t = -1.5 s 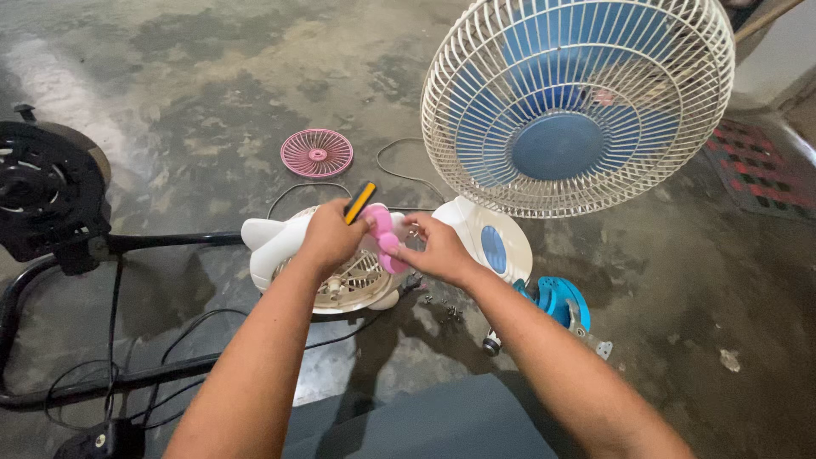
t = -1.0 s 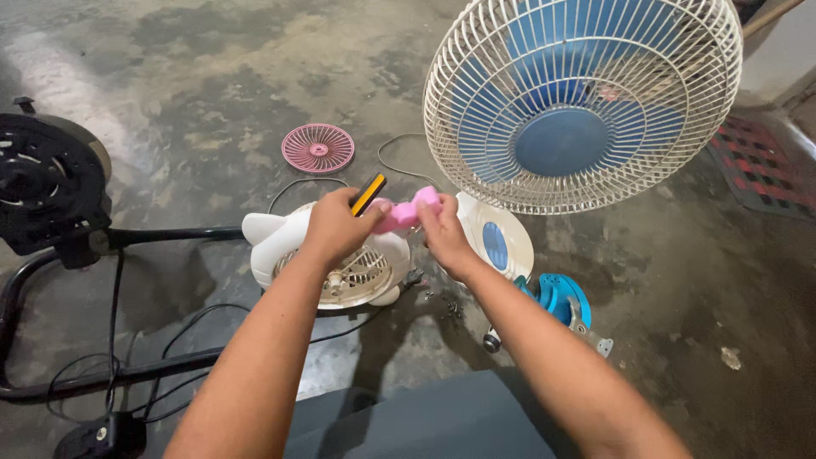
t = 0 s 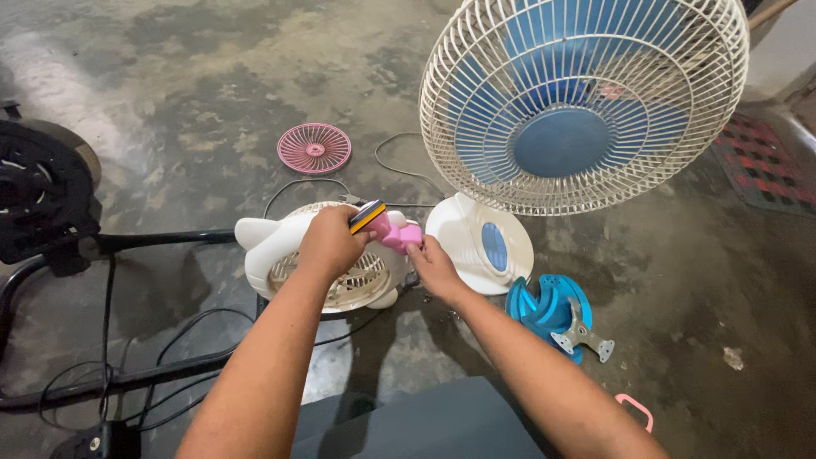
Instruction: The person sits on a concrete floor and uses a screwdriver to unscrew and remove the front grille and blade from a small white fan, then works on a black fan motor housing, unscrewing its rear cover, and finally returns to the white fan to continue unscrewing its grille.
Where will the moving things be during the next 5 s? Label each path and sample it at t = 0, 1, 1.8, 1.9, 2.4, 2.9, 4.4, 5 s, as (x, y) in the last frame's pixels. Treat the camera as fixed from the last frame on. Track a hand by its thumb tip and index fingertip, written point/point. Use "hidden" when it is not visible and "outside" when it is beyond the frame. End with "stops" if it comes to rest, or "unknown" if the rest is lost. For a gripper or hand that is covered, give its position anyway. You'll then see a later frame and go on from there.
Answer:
small white fan: (331, 261) (329, 261) (332, 259) (330, 261) (327, 264) (329, 275) (335, 286) (337, 287)
pink plastic bow: (394, 232) (395, 226) (397, 226) (396, 225) (389, 216) (377, 213) (357, 198) (354, 201)
black and yellow screwdriver: (366, 217) (368, 212) (369, 214) (368, 212) (362, 210) (347, 209) (326, 214) (340, 210)
left hand: (375, 237)/(365, 221) (374, 237)/(366, 215) (379, 233)/(361, 209) (378, 235)/(359, 207) (375, 228)/(350, 209) (353, 230)/(335, 213) (326, 242)/(327, 210) (348, 222)/(328, 220)
right hand: (410, 248)/(413, 246) (413, 239)/(422, 224) (414, 237)/(413, 219) (413, 236)/(419, 222) (395, 224)/(396, 243) (359, 220)/(363, 232) (344, 222)/(353, 207) (371, 196)/(358, 217)

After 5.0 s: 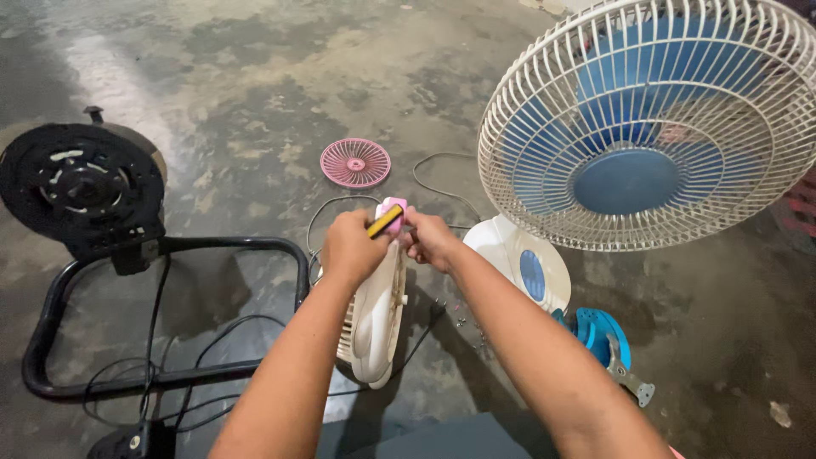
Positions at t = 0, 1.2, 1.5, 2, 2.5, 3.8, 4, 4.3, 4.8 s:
small white fan: (372, 296) (363, 298) (368, 299) (373, 298) (385, 298) stops
pink plastic bow: (395, 213) (392, 211) (393, 211) (390, 212) (373, 216) (350, 241) stops
black and yellow screwdriver: (384, 222) (424, 241) (410, 238) (351, 240) (340, 250) (312, 256) stops
left hand: (391, 233)/(371, 231) (414, 252)/(409, 241) (413, 251)/(397, 237) (357, 256)/(338, 251) (345, 267)/(334, 258) (330, 266)/(327, 264) stops
right hand: (410, 209)/(396, 229) (423, 186)/(388, 228) (417, 197)/(395, 226) (365, 248)/(377, 230) (376, 257)/(370, 236) (371, 278)/(350, 232) (364, 272)/(350, 229) (363, 268)/(353, 230) (364, 268)/(353, 235)

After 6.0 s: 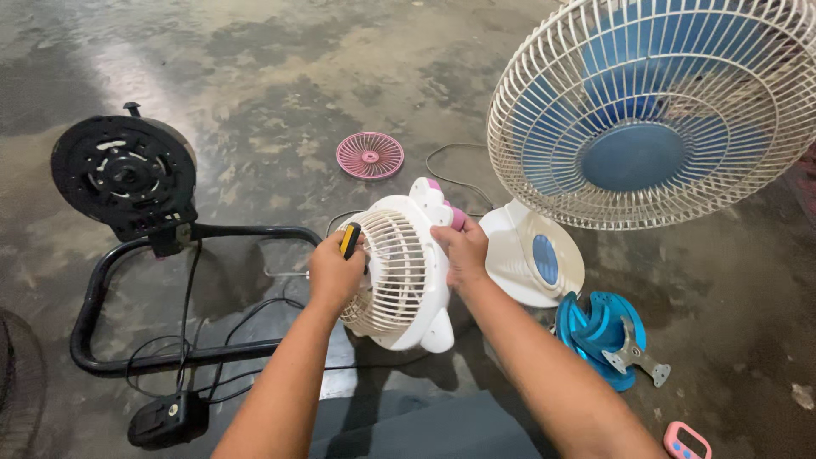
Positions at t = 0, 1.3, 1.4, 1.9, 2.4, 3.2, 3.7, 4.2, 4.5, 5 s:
pink plastic bow: (450, 210) (454, 224) (454, 224) (461, 225) (468, 225) (445, 222) stops
black and yellow screwdriver: (349, 241) (407, 193) (402, 192) (407, 201) (423, 207) (382, 192) stops
left hand: (360, 249)/(359, 240) (414, 209)/(414, 204) (409, 212)/(410, 206) (426, 222)/(421, 215) (442, 230)/(436, 221) (404, 211)/(392, 205) (409, 214)/(401, 209) stops
right hand: (435, 229)/(441, 210) (440, 248)/(447, 228) (441, 249)/(449, 226) (456, 254)/(451, 221) (465, 253)/(458, 221) (441, 251)/(436, 218) stops

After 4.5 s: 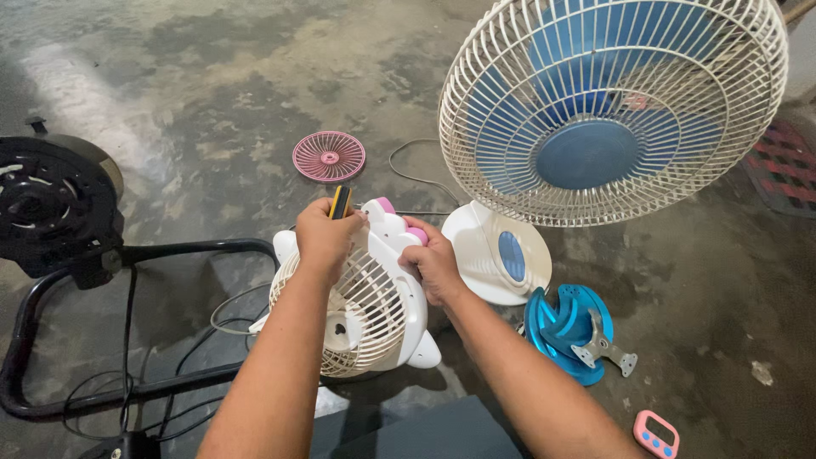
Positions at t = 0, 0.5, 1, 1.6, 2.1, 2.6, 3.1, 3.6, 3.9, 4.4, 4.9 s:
small white fan: (352, 296) (351, 297) (353, 297) (360, 303) (362, 309) stops
pink plastic bow: (409, 227) (407, 227) (410, 228) (425, 238) (433, 250) (438, 257) hidden hidden hidden hidden hidden
black and yellow screwdriver: (340, 203) (342, 204) (346, 203) (373, 207) (386, 212) (391, 213) (365, 176) (359, 218) (359, 223) (359, 222) (365, 225)
left hand: (365, 216)/(354, 214) (364, 215)/(355, 217) (368, 215)/(354, 217) (395, 224)/(377, 221) (404, 230)/(386, 223) (407, 222)/(391, 223) (379, 177)/(379, 180) (346, 207)/(347, 210) (349, 213)/(349, 216) (349, 213)/(347, 215) (359, 217)/(354, 217)
right hand: (404, 259)/(399, 222) (402, 258)/(398, 221) (406, 259)/(401, 223) (420, 268)/(417, 234) (424, 276)/(424, 242) (429, 282)/(427, 249) (430, 282)/(429, 251) (426, 281)/(423, 252) (424, 280)/(421, 251) (423, 276)/(424, 251) (426, 276)/(420, 258)

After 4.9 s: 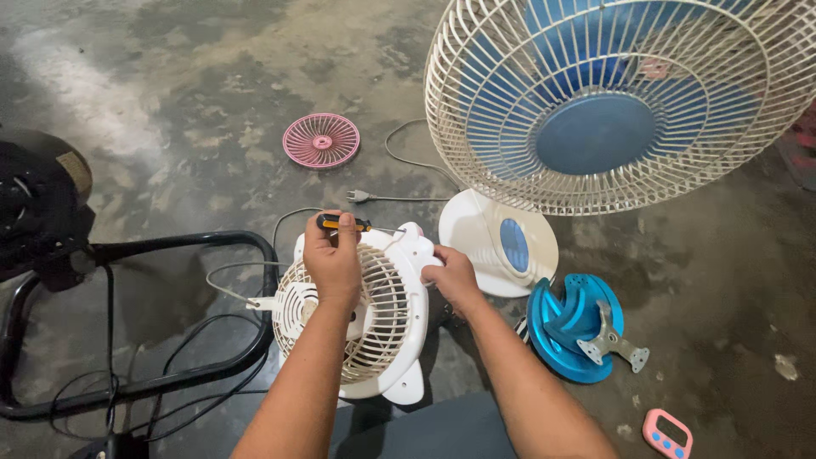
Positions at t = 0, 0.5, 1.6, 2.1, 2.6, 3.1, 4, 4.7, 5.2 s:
black and yellow screwdriver: (354, 224) (354, 222) (355, 223) (355, 224) (358, 209) (363, 210) (378, 216) (377, 220) (375, 223)
left hand: (347, 216)/(342, 216) (350, 214)/(342, 215) (350, 215)/(342, 213) (350, 218)/(344, 216) (364, 210)/(340, 187) (359, 203)/(348, 178) (375, 202)/(368, 186) (369, 203)/(360, 190) (366, 208)/(359, 210)

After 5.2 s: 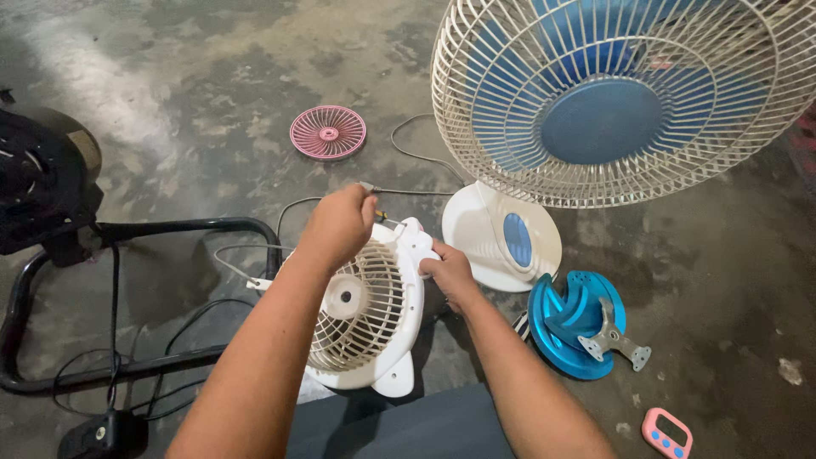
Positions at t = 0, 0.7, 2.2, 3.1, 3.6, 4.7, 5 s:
left hand: (373, 199)/(366, 201) (379, 222)/(370, 207) (378, 224)/(367, 214) (388, 213)/(367, 194) (361, 221)/(370, 216) (358, 224)/(363, 219) (350, 226)/(363, 226)
right hand: (422, 269)/(412, 246) (423, 267)/(414, 245) (422, 273)/(407, 250) (407, 263)/(404, 252) stops

